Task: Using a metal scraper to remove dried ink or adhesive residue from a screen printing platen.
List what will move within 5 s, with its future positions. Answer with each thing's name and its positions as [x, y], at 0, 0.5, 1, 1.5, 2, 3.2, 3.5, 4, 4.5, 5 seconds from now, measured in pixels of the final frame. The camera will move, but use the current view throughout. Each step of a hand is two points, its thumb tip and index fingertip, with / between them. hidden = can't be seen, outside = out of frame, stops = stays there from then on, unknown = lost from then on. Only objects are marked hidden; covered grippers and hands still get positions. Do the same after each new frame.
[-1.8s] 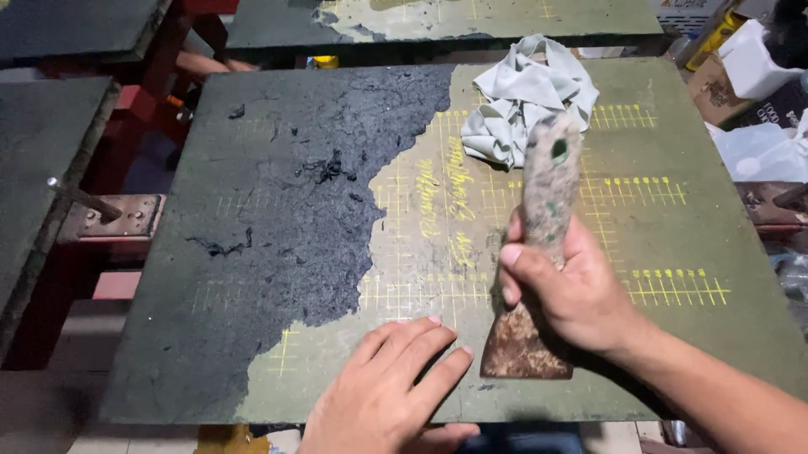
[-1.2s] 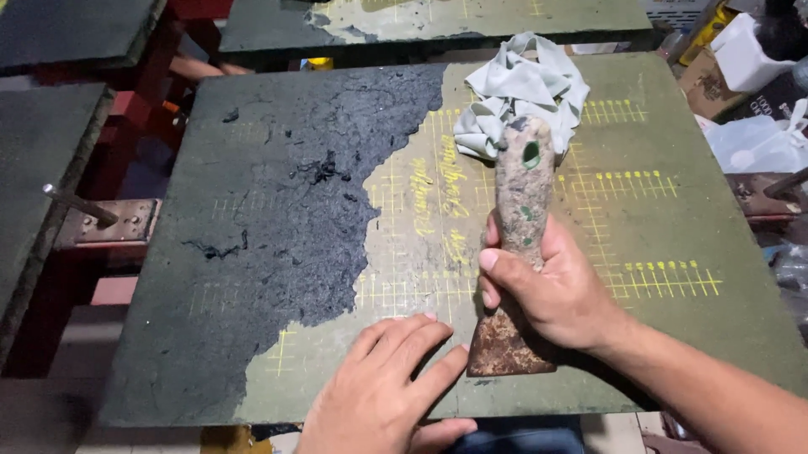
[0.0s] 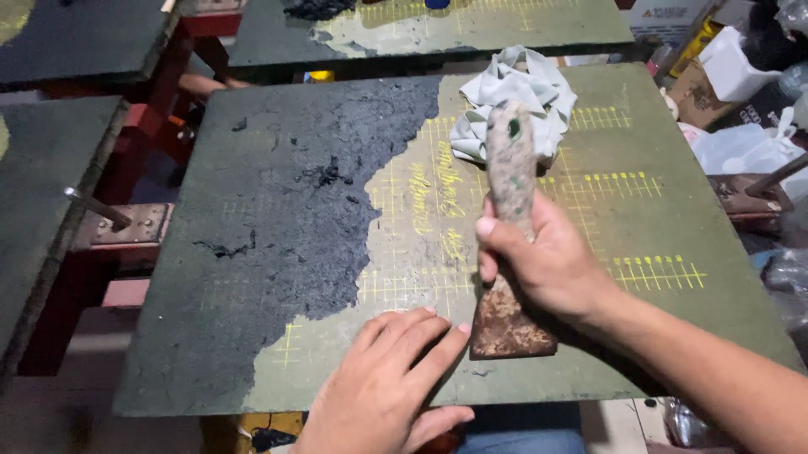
rusty metal scraper: [513, 242] [496, 259] [552, 243] [536, 258] [533, 260] [531, 267] [531, 265] [537, 262] [538, 248] [538, 250]
left hand: [479, 412]/[460, 333] [476, 409]/[459, 343] [478, 408]/[466, 348] [475, 406]/[467, 379] [477, 405]/[470, 373] [478, 406]/[475, 378] [478, 407]/[477, 377] [482, 422]/[471, 380] [490, 437]/[481, 385] [489, 434]/[480, 383]
right hand: [479, 229]/[484, 228] [463, 263]/[477, 269] [518, 231]/[525, 231] [504, 239]/[508, 238] [503, 242]/[508, 242] [501, 243]/[505, 244] [502, 242]/[503, 241] [510, 237]/[513, 241] [507, 232]/[512, 235] [504, 241]/[512, 239]

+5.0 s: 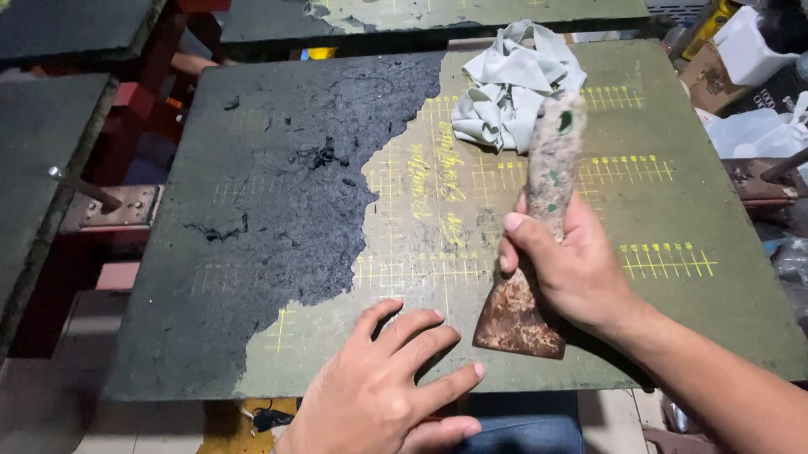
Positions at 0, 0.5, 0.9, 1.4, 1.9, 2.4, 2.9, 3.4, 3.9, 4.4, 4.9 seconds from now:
rusty metal scraper: [539, 235] [523, 250] [571, 223] [580, 219] [383, 283] [454, 243] [480, 231] [440, 238] [546, 195] [485, 316] [477, 330]
left hand: [482, 424]/[474, 372] [479, 426]/[481, 372] [458, 384]/[465, 323] [435, 360]/[417, 366] [430, 383]/[410, 376] [300, 335]/[294, 302] [396, 345]/[391, 304] [353, 320]/[363, 303] [396, 367]/[397, 311] [317, 349]/[326, 306] [301, 337]/[316, 293]
right hand: [504, 225]/[512, 223] [495, 222]/[495, 226] [562, 173]/[564, 185] [586, 181]/[564, 186] [406, 290]/[383, 281] [477, 259]/[456, 230] [492, 220]/[490, 150] [485, 262]/[461, 190] [534, 188]/[514, 153] [508, 325]/[463, 275] [495, 366]/[454, 308]

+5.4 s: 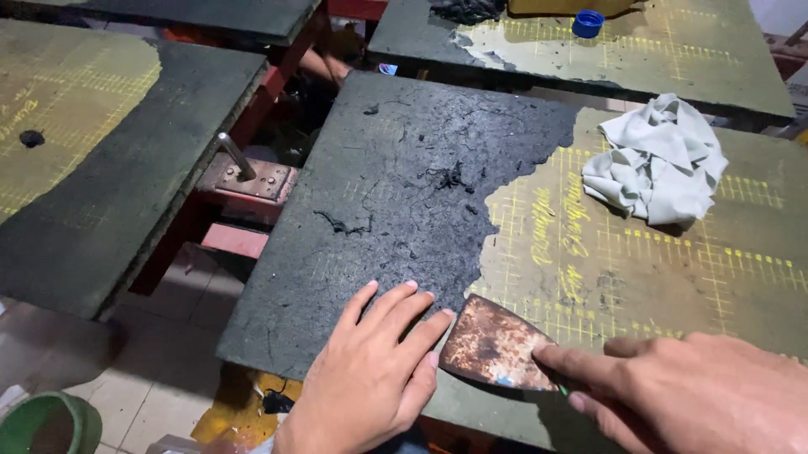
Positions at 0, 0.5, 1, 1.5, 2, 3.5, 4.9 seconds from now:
rusty metal scraper: [555, 375] [564, 356] [593, 302] [582, 309] [655, 276] [575, 307] [578, 338]
left hand: [434, 355]/[450, 318] [452, 350]/[455, 320] [448, 348]/[456, 299] [459, 315]/[482, 271] [450, 317]/[464, 271] [440, 349]/[447, 296] [436, 349]/[460, 324]
right hand: [578, 399]/[537, 348] [592, 397]/[596, 355] [635, 317]/[605, 286] [616, 326]/[577, 292] [664, 315]/[655, 274] [565, 339]/[548, 287] [569, 362]/[531, 303]

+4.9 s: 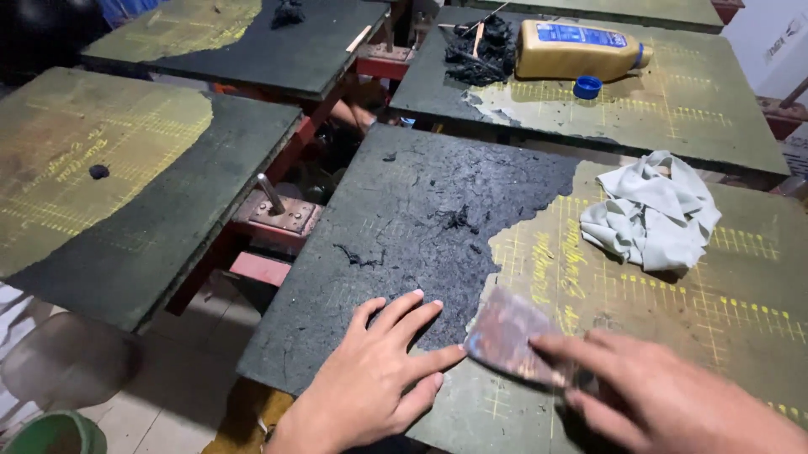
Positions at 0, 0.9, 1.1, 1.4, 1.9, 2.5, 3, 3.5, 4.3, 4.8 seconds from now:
rusty metal scraper: [574, 375] [558, 401] [553, 403] [573, 408] [548, 394] [600, 334] [579, 349] [563, 343] [576, 341] [569, 347]
left hand: [437, 376]/[461, 354] [459, 417]/[471, 382] [462, 417]/[471, 378] [457, 439]/[474, 385] [453, 425]/[454, 369] [442, 377]/[459, 341] [452, 361]/[470, 314] [453, 311]/[477, 288] [466, 328]/[471, 304] [461, 323]/[467, 299]
right hand: [565, 397]/[530, 338] [538, 401]/[515, 359] [536, 398]/[510, 361] [556, 400]/[526, 358] [521, 383]/[492, 349] [610, 359]/[590, 311] [567, 369]/[552, 327] [559, 365]/[542, 327] [562, 357]/[552, 306] [556, 367]/[552, 309]

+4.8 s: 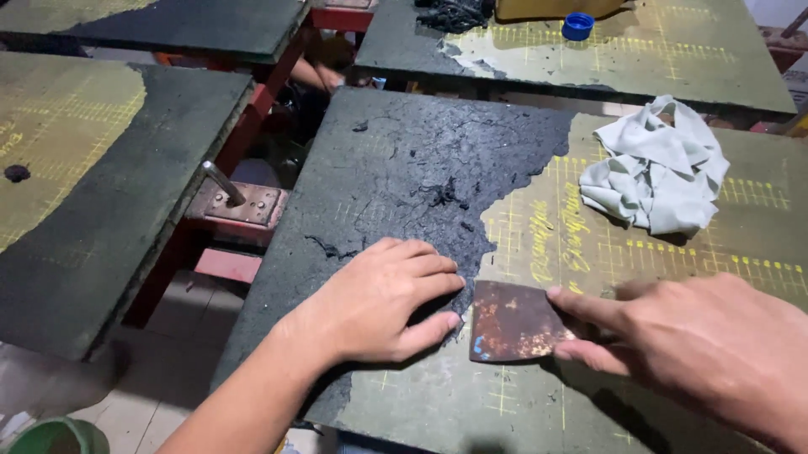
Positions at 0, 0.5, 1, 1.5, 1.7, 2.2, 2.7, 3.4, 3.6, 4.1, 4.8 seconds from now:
rusty metal scraper: [574, 328] [572, 324] [577, 333] [573, 327] [568, 329] [597, 340] [583, 339] [588, 333] [571, 331] [574, 323] [570, 346]
left hand: [455, 318]/[460, 286] [441, 312]/[470, 280] [446, 318]/[465, 292] [469, 315]/[484, 269] [470, 317]/[486, 269] [454, 303]/[474, 263] [456, 316]/[469, 305] [453, 326]/[477, 292] [456, 324]/[470, 296] [445, 311]/[459, 285] [448, 319]/[461, 311]
right hand: [561, 352]/[553, 286] [556, 356]/[544, 287] [564, 358]/[555, 296] [558, 358]/[555, 293] [556, 363]/[551, 289] [585, 372]/[561, 297] [579, 361]/[557, 312] [583, 357]/[564, 311] [564, 363]/[553, 311] [567, 343]/[540, 294] [561, 371]/[544, 325]

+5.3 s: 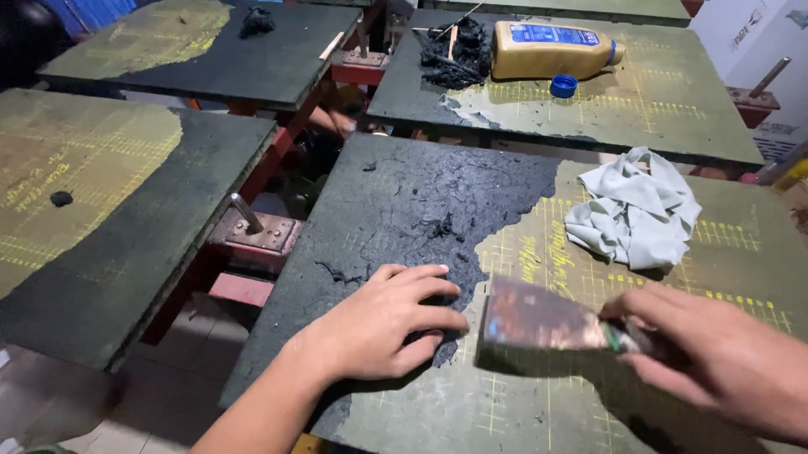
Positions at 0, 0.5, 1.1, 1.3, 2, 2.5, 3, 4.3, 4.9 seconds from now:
rusty metal scraper: [606, 334] [599, 367] [575, 379] [572, 374] [577, 385] [590, 358] [589, 371] [568, 390] [567, 400]
left hand: [430, 334]/[462, 333] [433, 337]/[451, 341] [435, 345]/[465, 309] [439, 340]/[450, 284] [427, 349]/[432, 323] [443, 388]/[435, 328] [475, 418]/[441, 333] [487, 431]/[443, 332] [480, 428]/[445, 335]
right hand: [622, 356]/[610, 332] [607, 385]/[575, 335] [562, 404]/[546, 353] [572, 400]/[555, 354] [580, 416]/[560, 349] [605, 392]/[565, 333] [604, 406]/[566, 351] [580, 423]/[550, 364] [574, 449]/[550, 371]

